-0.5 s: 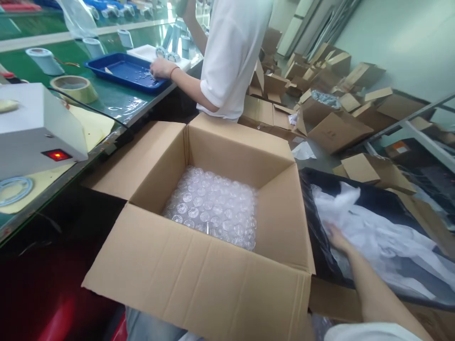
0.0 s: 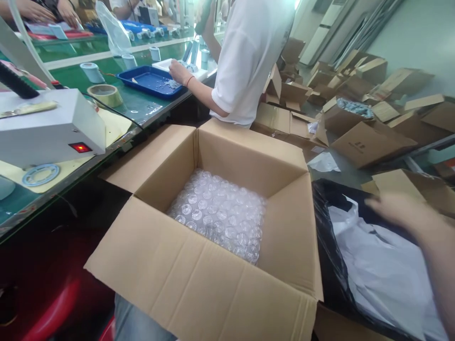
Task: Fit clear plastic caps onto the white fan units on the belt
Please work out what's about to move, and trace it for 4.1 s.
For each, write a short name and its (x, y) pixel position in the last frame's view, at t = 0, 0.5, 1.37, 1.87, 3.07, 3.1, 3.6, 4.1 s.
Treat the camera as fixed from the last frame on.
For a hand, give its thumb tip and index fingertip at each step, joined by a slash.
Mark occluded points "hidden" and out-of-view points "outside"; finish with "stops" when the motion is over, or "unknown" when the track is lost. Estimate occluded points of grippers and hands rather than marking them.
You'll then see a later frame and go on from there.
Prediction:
right hand: (362, 154)/(348, 159) (228, 182)/(230, 183) (220, 182)/(220, 183) (225, 188)/(226, 189) (223, 188)/(224, 188) (222, 187)/(223, 188) (214, 183)/(212, 184) (211, 188)/(210, 190)

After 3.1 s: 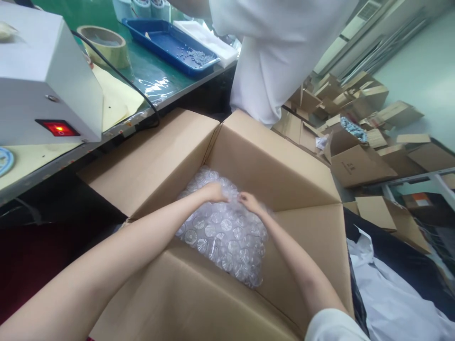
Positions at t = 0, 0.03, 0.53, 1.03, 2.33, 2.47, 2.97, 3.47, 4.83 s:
left hand: (232, 197)/(223, 196) (233, 200)/(223, 198) (233, 186)/(229, 190) (229, 188)/(229, 187) (225, 191)/(224, 186) (225, 195)/(223, 191) (228, 189)/(223, 192) (226, 188)/(222, 190) (224, 194)/(220, 192)
right hand: (235, 195)/(235, 195) (235, 195)/(235, 195) (229, 190)/(225, 189) (223, 194)/(220, 194) (238, 211)/(239, 209) (235, 207)/(236, 206) (226, 200)/(226, 198) (231, 208)/(231, 208) (221, 219)/(222, 218)

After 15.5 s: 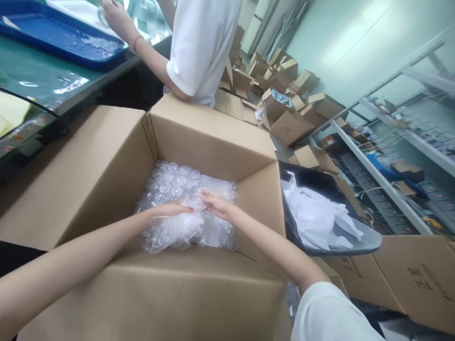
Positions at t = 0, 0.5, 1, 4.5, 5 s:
bunch of clear plastic caps: (174, 227) (176, 210) (173, 218) (173, 224) (176, 225)
left hand: (195, 209)/(195, 207) (189, 190)/(185, 195) (189, 205)/(191, 194) (190, 211)/(188, 210) (193, 207)/(190, 210)

